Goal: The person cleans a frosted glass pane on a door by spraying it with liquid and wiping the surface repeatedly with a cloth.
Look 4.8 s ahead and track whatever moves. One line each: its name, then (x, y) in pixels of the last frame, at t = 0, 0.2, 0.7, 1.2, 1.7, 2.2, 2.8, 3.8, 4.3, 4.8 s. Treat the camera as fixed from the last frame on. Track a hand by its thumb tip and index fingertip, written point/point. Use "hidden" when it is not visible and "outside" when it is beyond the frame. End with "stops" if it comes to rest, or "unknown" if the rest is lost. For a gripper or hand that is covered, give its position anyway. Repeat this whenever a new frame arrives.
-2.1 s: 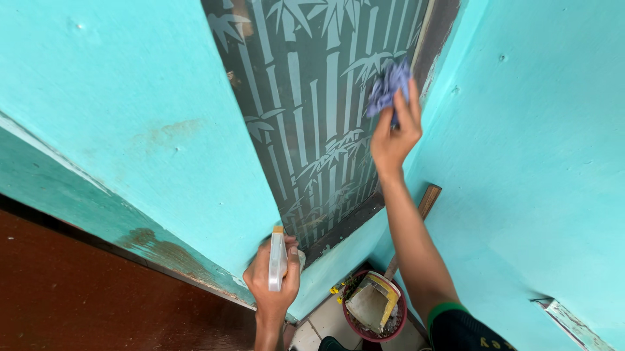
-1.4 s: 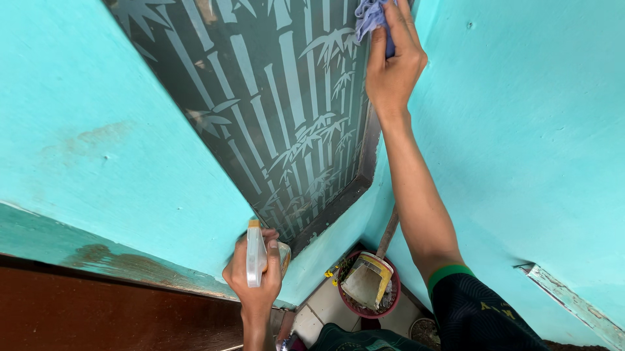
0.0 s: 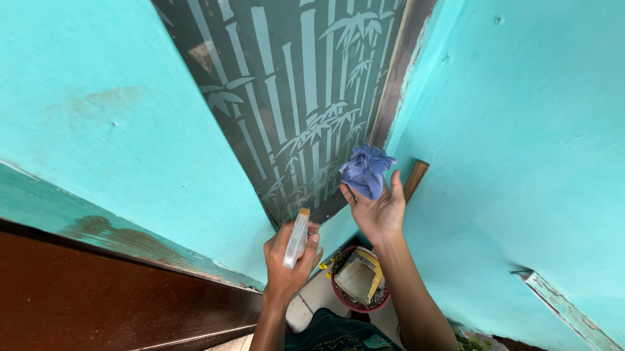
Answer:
clear spray bottle with orange nozzle: (298, 240) (313, 241) (311, 256) (316, 275) (360, 194) (331, 225) (329, 232) (292, 262) (287, 260) (308, 246)
crumpled purple cloth: (366, 171) (368, 185) (349, 231) (360, 259) (394, 244) (412, 221) (388, 53) (369, 124) (277, 142) (282, 156)
left hand: (314, 234)/(310, 226) (329, 227)/(323, 221) (336, 248)/(320, 233) (338, 266)/(328, 252) (383, 188)/(364, 182) (346, 203)/(334, 213) (338, 223)/(331, 215) (300, 249)/(293, 243) (304, 244)/(290, 244) (329, 248)/(296, 225)
right hand: (393, 171)/(369, 159) (373, 189)/(370, 178) (353, 240)/(353, 229) (370, 259)/(368, 252) (403, 237)/(393, 234) (418, 218)/(414, 213) (386, 76)/(380, 48) (361, 138)/(371, 123) (279, 162)/(276, 151) (288, 173)/(281, 165)

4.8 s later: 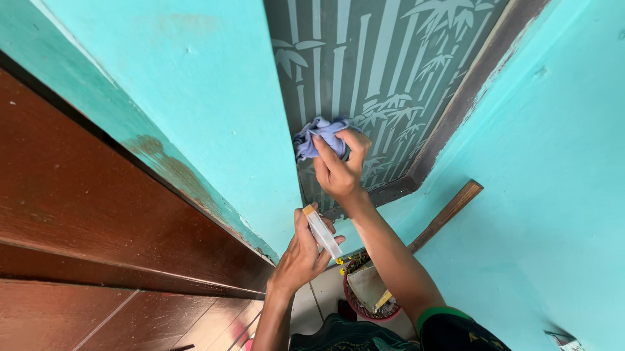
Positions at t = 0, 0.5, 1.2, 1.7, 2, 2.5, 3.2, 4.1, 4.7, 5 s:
clear spray bottle with orange nozzle: (322, 232) (327, 221) (324, 220) (315, 217) (316, 215) (311, 217) (311, 217) (318, 213) (321, 215) (324, 214)
crumpled purple cloth: (321, 138) (454, 90) (378, 105) (352, 115) (324, 112) (320, 171) (324, 133) (370, 164) (399, 153) (472, 60)
left hand: (341, 240)/(316, 208) (347, 233)/(328, 197) (343, 225)/(324, 200) (339, 223)/(317, 190) (338, 224)/(318, 194) (334, 225)/(313, 191) (333, 225)/(314, 195) (342, 219)/(321, 190) (343, 217)/(321, 191) (345, 217)/(324, 187)
right hand: (322, 156)/(318, 146) (437, 106)/(455, 90) (371, 127)/(371, 113) (350, 131)/(350, 122) (324, 122)/(318, 116) (311, 183)/(310, 178) (329, 142)/(321, 135) (372, 168)/(370, 160) (397, 158)/(405, 145) (457, 88)/(476, 64)

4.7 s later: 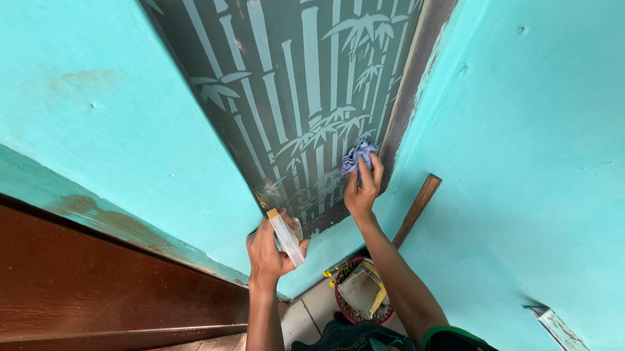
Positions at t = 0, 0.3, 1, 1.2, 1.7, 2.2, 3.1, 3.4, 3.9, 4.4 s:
clear spray bottle with orange nozzle: (287, 238) (290, 235) (294, 236) (293, 237) (290, 239) (286, 241) (265, 248) stops
crumpled purple cloth: (358, 158) (404, 62) (411, 43) (375, 153) (389, 55) (395, 68) (283, 201) (307, 110) (354, 85) (381, 88)
left hand: (310, 235)/(283, 213) (312, 234)/(285, 208) (314, 236)/(289, 210) (312, 237)/(288, 211) (311, 238)/(287, 213) (309, 245)/(285, 217) (287, 252)/(261, 221) (288, 251)/(260, 220) stops
right hand: (357, 164)/(362, 150) (396, 91)/(408, 66) (404, 70)/(419, 43) (367, 163)/(376, 147) (379, 81)/(389, 57) (382, 88)/(397, 66) (282, 215)/(278, 213) (313, 128)/(311, 120) (358, 108)/(358, 94) (380, 106)/(385, 89)

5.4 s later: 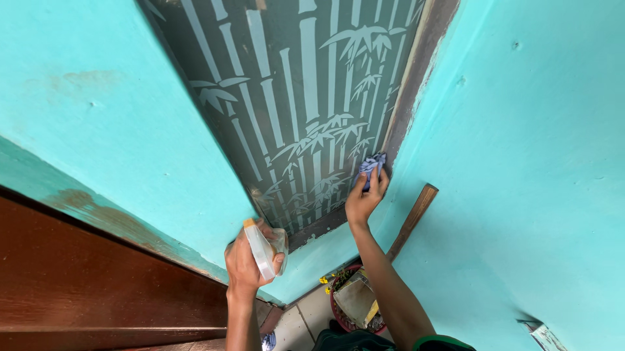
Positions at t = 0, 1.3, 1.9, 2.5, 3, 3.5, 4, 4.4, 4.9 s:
clear spray bottle with orange nozzle: (264, 249) (278, 249) (266, 253) (267, 257) (262, 255) (261, 252) (271, 254) (274, 257) (274, 260)
crumpled purple cloth: (370, 169) (364, 169) (267, 195) (302, 179) (275, 200) (280, 194) (325, 163) (381, 121) (372, 129)
left hand: (286, 248)/(260, 222) (296, 248)/(272, 228) (288, 254)/(262, 229) (288, 259)/(263, 231) (283, 255)/(256, 228) (279, 252)/(254, 227) (291, 254)/(267, 229) (291, 266)/(281, 232) (299, 267)/(288, 244)
right hand: (367, 172)/(379, 159) (358, 171)/(370, 157) (272, 199)/(265, 192) (303, 187)/(305, 171) (278, 207)/(267, 204) (280, 201)/(276, 195) (316, 177)/(323, 162) (367, 138)/(380, 122) (361, 142)/(373, 131)

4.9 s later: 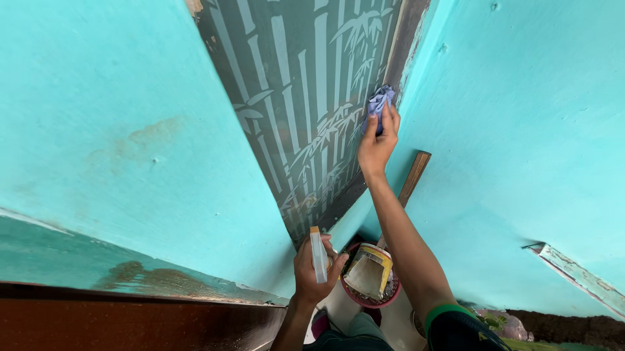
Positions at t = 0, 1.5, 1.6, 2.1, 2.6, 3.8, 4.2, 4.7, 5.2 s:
clear spray bottle with orange nozzle: (319, 256) (308, 276) (303, 281) (293, 295) (289, 294) (290, 302) (289, 302) (288, 296) (290, 292)
crumpled purple cloth: (379, 104) (331, 178) (303, 211) (307, 208) (299, 212) (290, 209) (320, 169) (338, 167) (355, 159)
left hand: (346, 256)/(330, 237) (324, 266)/(314, 255) (319, 274)/(309, 262) (308, 280)/(303, 269) (304, 277)/(298, 266) (307, 286)/(300, 273) (306, 288)/(300, 275) (305, 282)/(298, 269) (308, 278)/(300, 264)
right hand: (371, 120)/(380, 106) (324, 191)/(330, 179) (298, 229)/(301, 216) (304, 222)/(307, 213) (294, 224)/(293, 215) (293, 220)/(287, 215) (314, 184)/(320, 170) (332, 178)/(339, 168) (345, 167)/(356, 158)

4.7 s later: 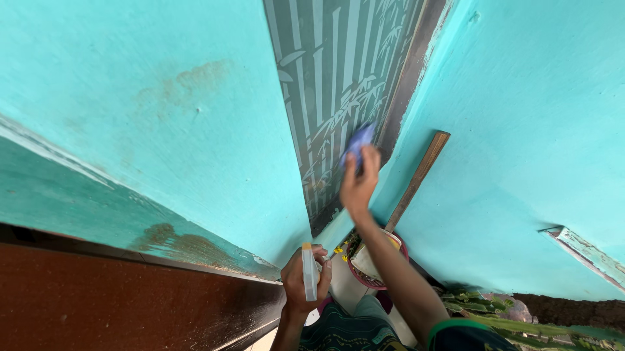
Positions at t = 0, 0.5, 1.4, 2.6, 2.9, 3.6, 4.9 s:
clear spray bottle with orange nozzle: (311, 274) (312, 269) (319, 260) (314, 269) (310, 277) (306, 285) (308, 279)
crumpled purple cloth: (358, 145) (374, 137) (401, 68) (317, 179) (380, 105) (317, 168) (379, 96)
left hand: (327, 261)/(321, 247) (329, 256)/(322, 242) (336, 251)/(330, 238) (332, 259)/(325, 242) (326, 264)/(319, 250) (328, 270)/(319, 256) (326, 264)/(318, 250)
right hand: (351, 156)/(359, 146) (364, 145)/(375, 136) (397, 81)/(408, 67) (319, 189)/(315, 182) (368, 122)/(376, 106) (322, 171)/(318, 166) (371, 119)/(379, 98)

